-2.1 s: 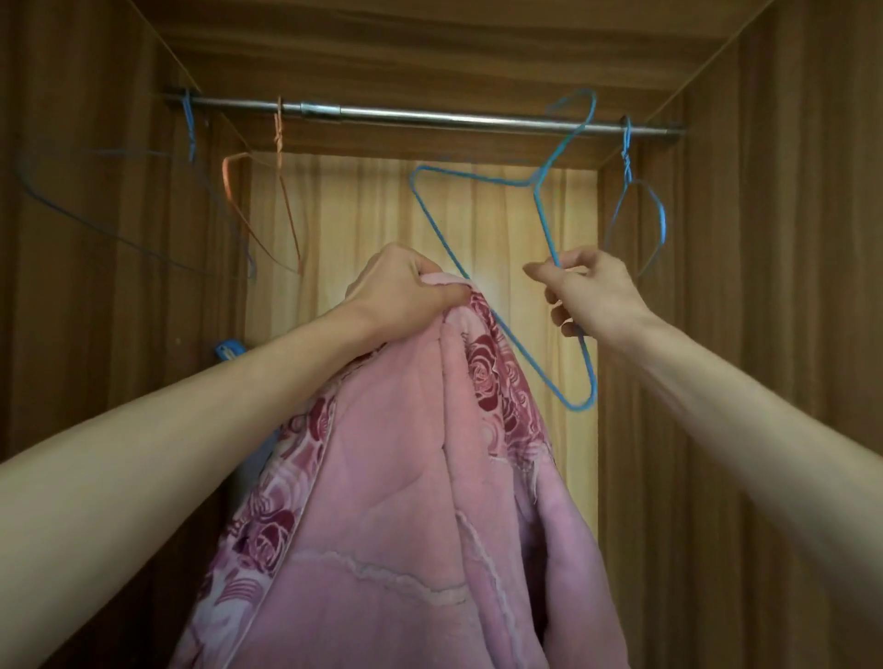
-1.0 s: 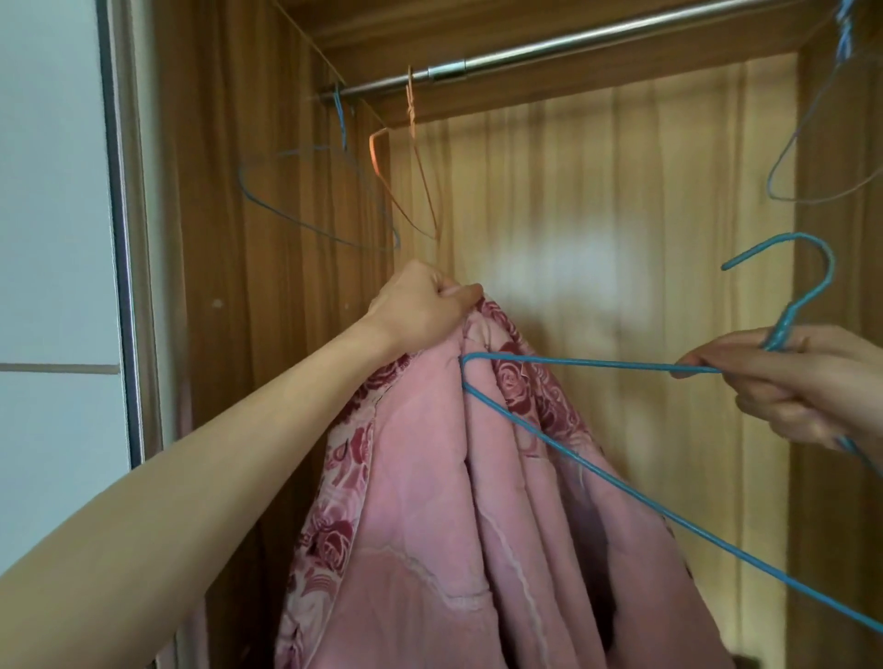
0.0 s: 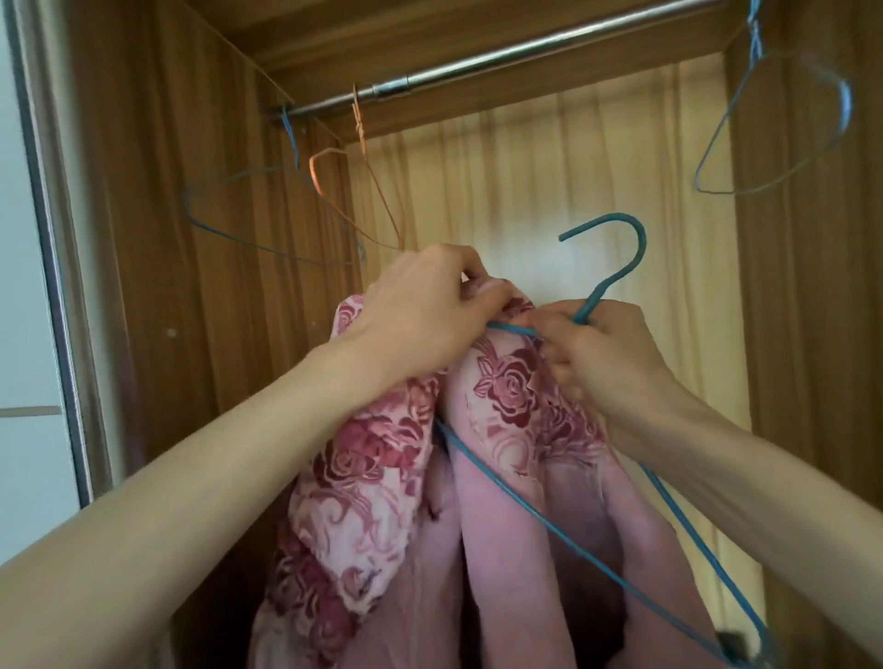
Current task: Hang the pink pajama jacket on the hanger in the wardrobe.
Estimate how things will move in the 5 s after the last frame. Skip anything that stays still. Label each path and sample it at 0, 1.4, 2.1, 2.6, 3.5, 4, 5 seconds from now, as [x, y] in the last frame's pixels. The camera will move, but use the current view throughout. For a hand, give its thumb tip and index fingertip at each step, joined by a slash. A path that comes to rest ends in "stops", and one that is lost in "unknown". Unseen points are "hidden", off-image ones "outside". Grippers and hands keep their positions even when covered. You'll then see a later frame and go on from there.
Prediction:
pink floral pajama jacket: [455, 497] [482, 538] [529, 526] [545, 507] [589, 424] [566, 413] [525, 454]
blue wire hanger: [566, 379] [496, 373] [546, 328] [554, 305] [541, 197] [535, 211] [534, 238]
left hand: [506, 273]/[486, 290] [437, 354]/[406, 350] [485, 344]/[436, 345] [483, 294]/[429, 322] [442, 261]/[409, 258] [447, 270]/[407, 277] [446, 293]/[404, 301]
right hand: [534, 323]/[520, 340] [657, 432]/[632, 431] [624, 351]/[646, 362] [609, 363]/[636, 375] [651, 161]/[652, 225] [699, 141]/[752, 164] [681, 276]/[672, 250]

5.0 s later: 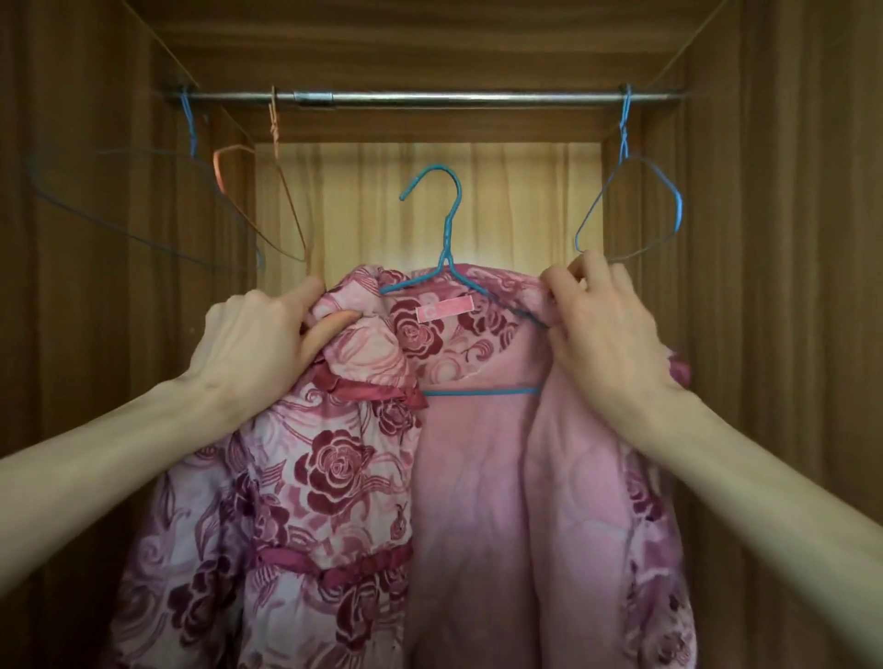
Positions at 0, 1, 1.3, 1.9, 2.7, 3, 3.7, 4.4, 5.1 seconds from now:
pink floral pajama jacket: [421, 483] [438, 493] [454, 484] [459, 489] [474, 482] [521, 442] [531, 388] [517, 314] [521, 353]
blue wire hanger: [446, 273] [467, 280] [484, 279] [467, 291] [456, 272] [478, 213] [462, 155] [451, 117] [461, 155]
left hand: [355, 316]/[309, 319] [387, 296]/[345, 313] [434, 295]/[385, 300] [437, 321]/[391, 306] [436, 291]/[392, 302] [459, 234]/[434, 225] [434, 213]/[426, 204] [459, 180]/[428, 167] [469, 217]/[439, 204]
right hand: [566, 323]/[560, 300] [512, 334]/[546, 345] [511, 323]/[554, 340] [501, 328]/[538, 339] [519, 328]/[561, 323] [524, 234]/[566, 233] [484, 130]/[536, 138] [476, 100]/[509, 114] [488, 150]/[517, 156]

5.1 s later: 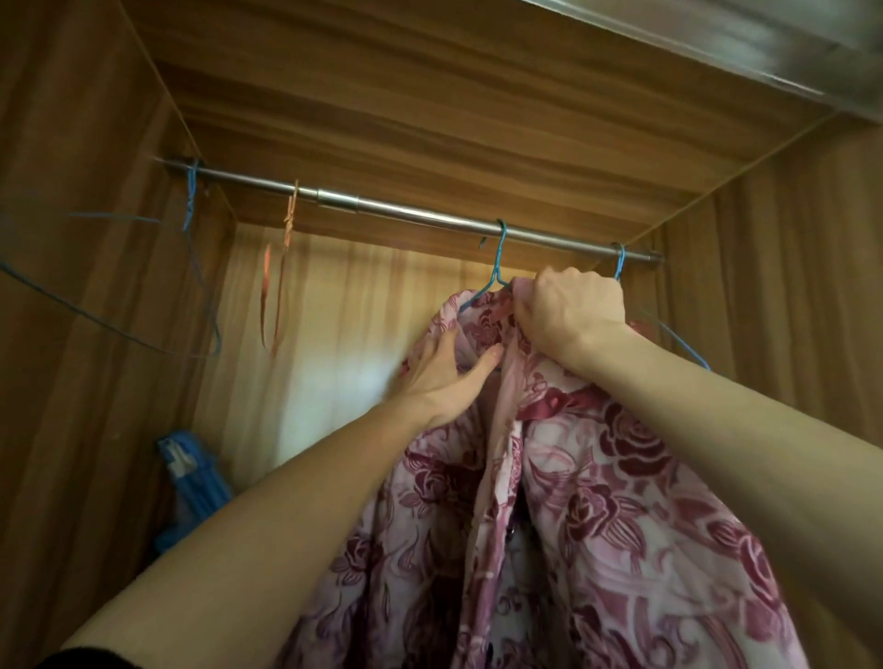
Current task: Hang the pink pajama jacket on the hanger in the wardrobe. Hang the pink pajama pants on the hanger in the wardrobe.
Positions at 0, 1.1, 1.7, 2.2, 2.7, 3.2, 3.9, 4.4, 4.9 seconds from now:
pink floral pajama jacket: [545, 497] outside outside hidden hidden hidden hidden hidden hidden
left hand: [503, 343]/[454, 320] outside unknown
right hand: [527, 283]/[549, 292] outside unknown

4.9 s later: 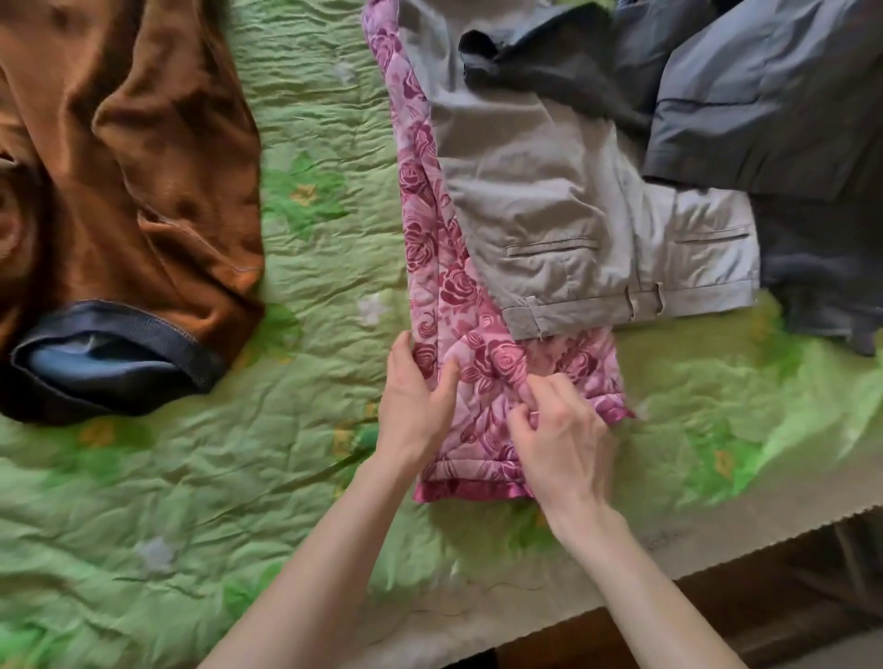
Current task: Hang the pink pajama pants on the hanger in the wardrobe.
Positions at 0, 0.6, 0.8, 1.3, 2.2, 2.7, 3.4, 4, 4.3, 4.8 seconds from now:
pink floral pajama pants: [469, 324] [429, 259] [374, 223] [224, 272] [184, 339] outside hidden hidden hidden hidden
left hand: [455, 352]/[407, 327] [441, 322]/[446, 316] [368, 300]/[366, 283] [111, 500]/[143, 445] [141, 271]/[163, 272] outside unknown
right hand: [526, 406]/[523, 403] [463, 368]/[475, 349] [402, 303]/[446, 304] [277, 215]/[335, 289] [323, 106]/[315, 233] outside/[102, 0] unknown

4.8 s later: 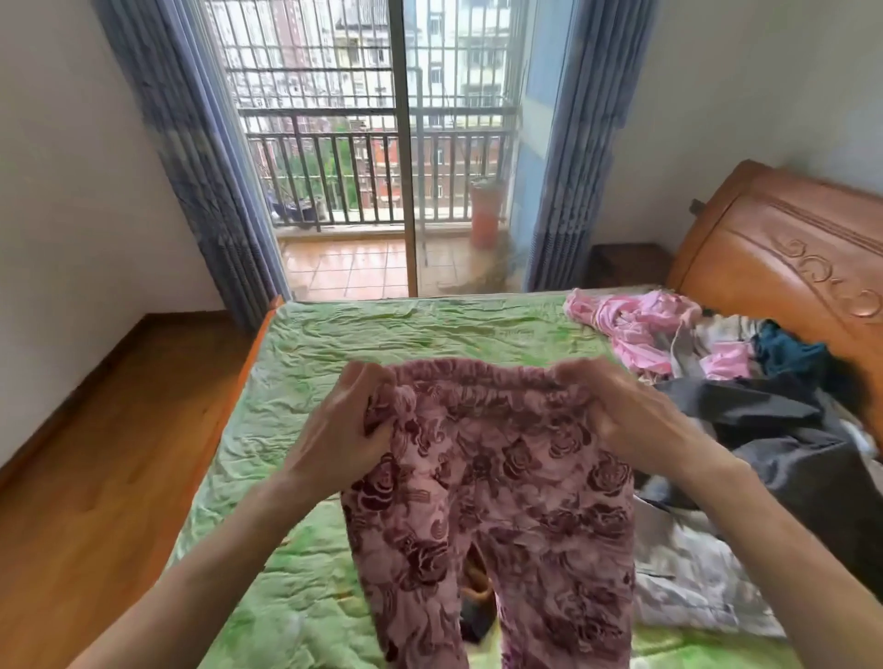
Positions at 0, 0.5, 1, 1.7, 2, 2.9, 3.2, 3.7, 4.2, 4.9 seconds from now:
pink floral pajama pants: [490, 503] [487, 479] [536, 443] [622, 367] [634, 380] [683, 593] outside hidden hidden hidden
left hand: [390, 419]/[392, 391] [366, 371]/[375, 340] [407, 265]/[389, 253] [435, 116]/[404, 99] [446, 161]/[416, 128] [607, 344]/[602, 302] outside unknown
right hand: [592, 401]/[553, 377] [606, 358]/[618, 341] [708, 365]/[669, 363] [859, 117]/outside [852, 161]/[831, 113] outside unknown

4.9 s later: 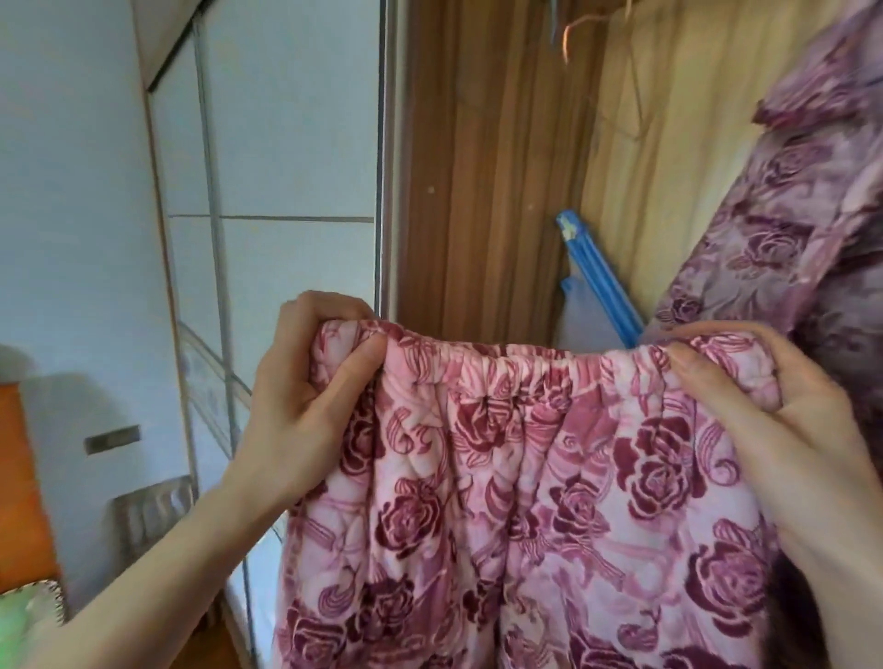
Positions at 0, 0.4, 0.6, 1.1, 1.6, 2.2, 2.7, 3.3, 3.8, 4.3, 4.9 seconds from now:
pink floral pajama pants: [524, 503] [549, 425] [577, 400] [575, 365] [524, 314] [521, 307] [520, 296] [489, 331] [479, 395] [489, 415] [518, 433]
orange wire hanger: [607, 62] [607, 62] [607, 62] [607, 62] [601, 56] [630, 65] [656, 14] [654, 170] [681, 204] [683, 212] [742, 387]
left hand: [377, 338]/[369, 324] [458, 249]/[445, 251] [483, 212]/[473, 215] [546, 175]/[535, 173] [534, 182]/[527, 176] [524, 198]/[518, 190] [517, 202]/[509, 198] [506, 234]/[496, 225] [492, 292]/[484, 280] [497, 300]/[492, 292] [479, 287]/[472, 282]
right hand: [675, 355]/[675, 339] [723, 282]/[733, 272] [760, 246]/[775, 233] outside/[651, 23] [592, 27]/[579, 34] [669, 38]/[652, 55] outside/[686, 9] [630, 140]/[636, 172] [687, 161]/[657, 185] [687, 196]/[674, 229] [678, 350]/[709, 399]

